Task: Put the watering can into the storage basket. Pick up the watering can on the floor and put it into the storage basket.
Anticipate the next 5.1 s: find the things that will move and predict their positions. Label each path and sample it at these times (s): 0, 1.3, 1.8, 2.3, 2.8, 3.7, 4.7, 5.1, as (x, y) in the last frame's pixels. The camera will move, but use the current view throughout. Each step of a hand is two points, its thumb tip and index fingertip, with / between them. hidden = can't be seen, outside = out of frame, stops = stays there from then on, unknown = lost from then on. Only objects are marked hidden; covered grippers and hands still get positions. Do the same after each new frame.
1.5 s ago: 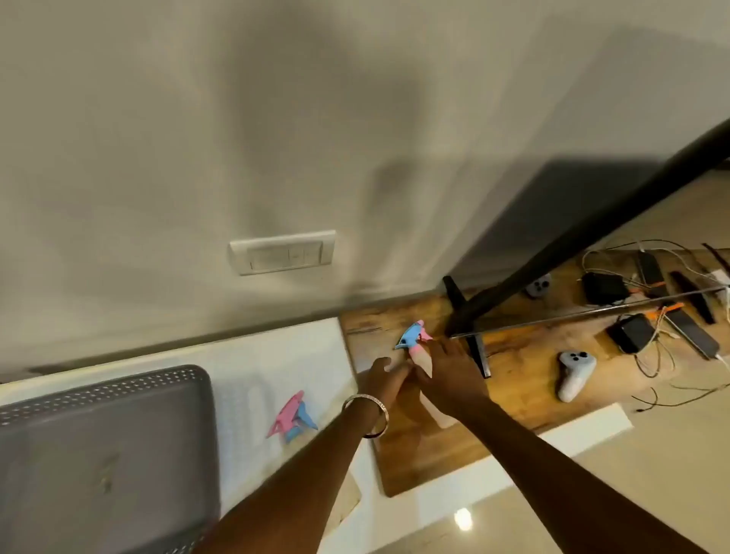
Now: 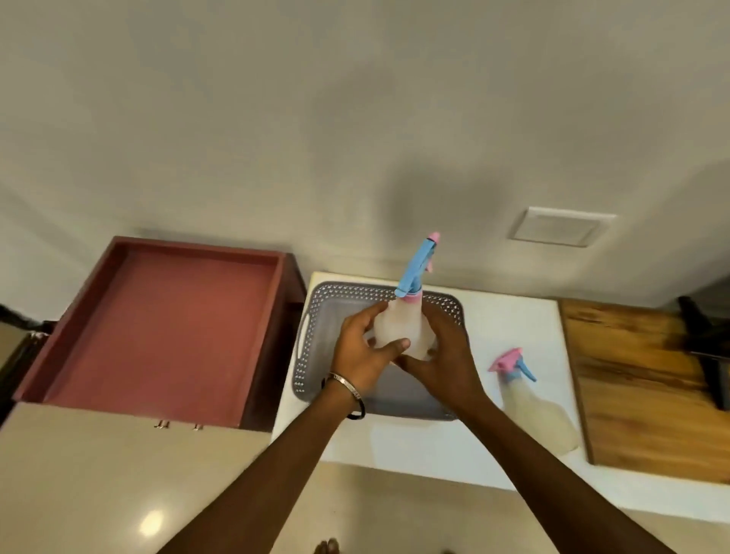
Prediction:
spray bottle with blue head and pink nozzle: (405, 320) (325, 365) stops
spray bottle with pink head and blue trigger: (536, 411) (536, 411) (536, 411) (538, 405) (446, 274) (339, 319) (336, 313) (336, 313)
left hand: (408, 343)/(387, 308) (316, 383)/(304, 360) (507, 445)/(500, 440) (525, 414)/(522, 415) (427, 279)/(417, 248) (322, 328)/(323, 301) (202, 455)/(191, 420) outside
right hand: (387, 353)/(408, 303) (323, 389)/(340, 347) (523, 419)/(557, 388) (534, 430)/(546, 390) (448, 304)/(461, 241) (333, 330)/(332, 293) (365, 414)/(367, 378) outside

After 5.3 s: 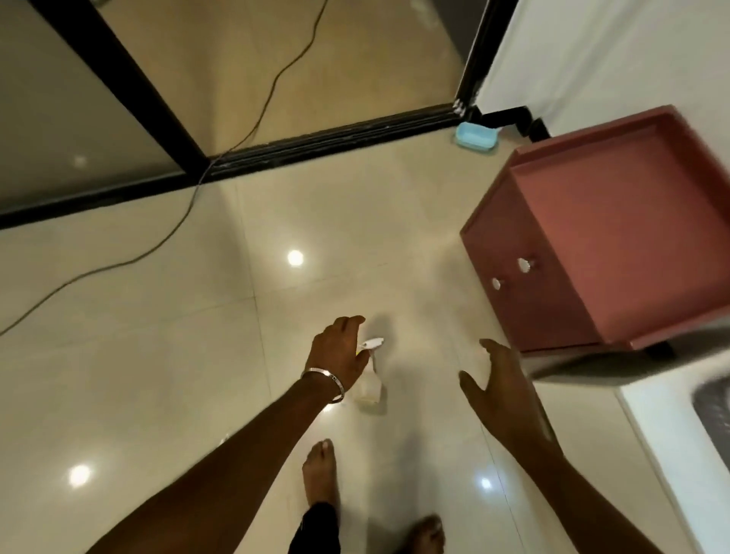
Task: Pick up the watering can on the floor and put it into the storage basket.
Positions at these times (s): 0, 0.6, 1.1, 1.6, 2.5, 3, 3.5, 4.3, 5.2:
spray bottle with white head and yellow collar: (368, 380) (368, 380) (362, 379) (372, 323) outside outside outside outside outside
left hand: (369, 348)/(361, 317) (351, 359)/(341, 342) (352, 358)/(353, 355) (377, 337)/(376, 324) outside outside outside outside outside/(718, 416)
right hand: (463, 379)/(483, 345) (360, 358)/(373, 348) (354, 360)/(363, 361) (376, 320)/(374, 308) outside outside outside outside outside

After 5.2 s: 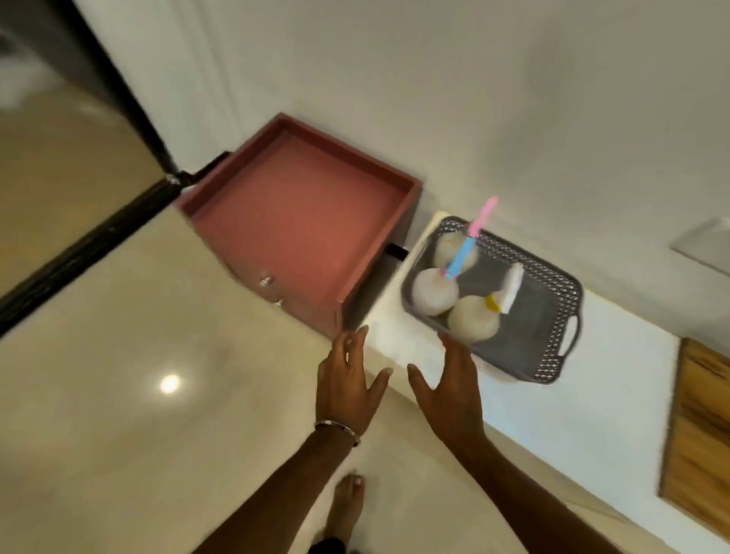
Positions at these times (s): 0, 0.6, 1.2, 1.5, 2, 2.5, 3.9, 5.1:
spray bottle with green collar and trigger: outside outside outside outside outside outside (169, 461) (560, 222)
left hand: (391, 366)/(364, 327) outside outside outside outside outside (145, 494)/(121, 463) (587, 196)/(578, 180)
right hand: (411, 366)/(441, 335) outside/(105, 473) outside outside outside outside (105, 495)/(117, 446) (587, 183)/(599, 169)

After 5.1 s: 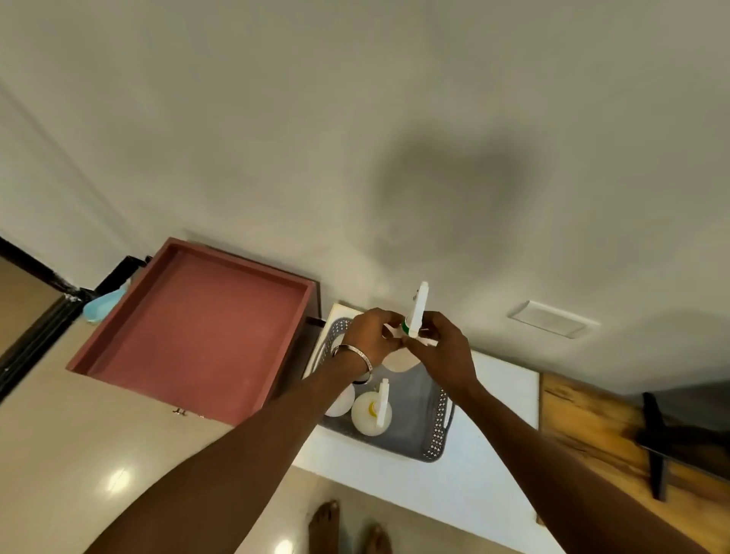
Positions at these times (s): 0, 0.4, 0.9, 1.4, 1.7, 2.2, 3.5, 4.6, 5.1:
spray bottle with green collar and trigger: (403, 348) (397, 360) (393, 358) stops
left hand: (408, 341)/(403, 321) (394, 352)/(397, 341) (390, 352)/(392, 344) (384, 356)/(386, 344) (387, 351)/(382, 323) (436, 372)/(441, 320) outside outside outside
right hand: (402, 336)/(412, 318) (395, 356)/(401, 342) (390, 356)/(396, 345) (391, 364)/(399, 349) (416, 369)/(423, 349) (479, 392)/(501, 350) unknown

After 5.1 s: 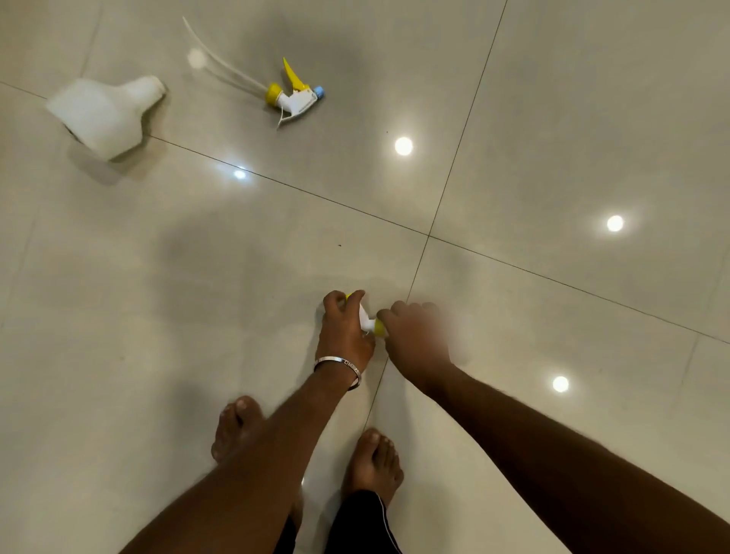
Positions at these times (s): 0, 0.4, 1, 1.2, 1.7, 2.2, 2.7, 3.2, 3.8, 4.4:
spray bottle with yellow nozzle and collar: (399, 330) (419, 320) hidden hidden hidden hidden hidden hidden hidden hidden
left hand: (371, 338)/(362, 295) (380, 324)/(335, 277) unknown
right hand: (393, 338)/(384, 320) (388, 325)/(382, 296) unknown

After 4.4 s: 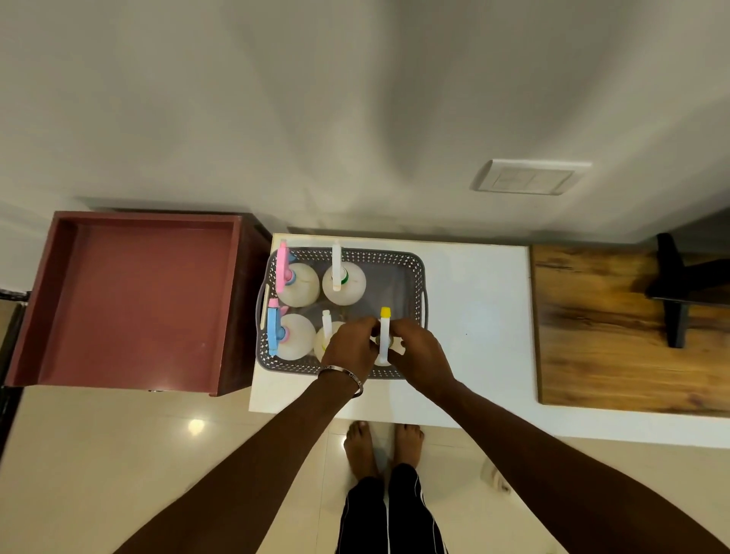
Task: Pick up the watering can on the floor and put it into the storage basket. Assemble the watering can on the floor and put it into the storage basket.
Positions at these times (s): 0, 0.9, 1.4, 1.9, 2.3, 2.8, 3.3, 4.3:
spray bottle with yellow nozzle and collar: (386, 346) (381, 330) (381, 330) (381, 330) (381, 330) (381, 330) hidden hidden
translucent white bottle body without head: (500, 479) (500, 479) (500, 479) (500, 479) (500, 479) (500, 479) (500, 479) (516, 483)
left hand: (380, 340)/(381, 330) (386, 329)/(368, 269) (545, 438)/(551, 352) outside outside outside outside (522, 508)/(534, 486)
right hand: (382, 349)/(375, 331) (428, 345)/(434, 304) (599, 447)/(653, 385) outside outside outside outside outside

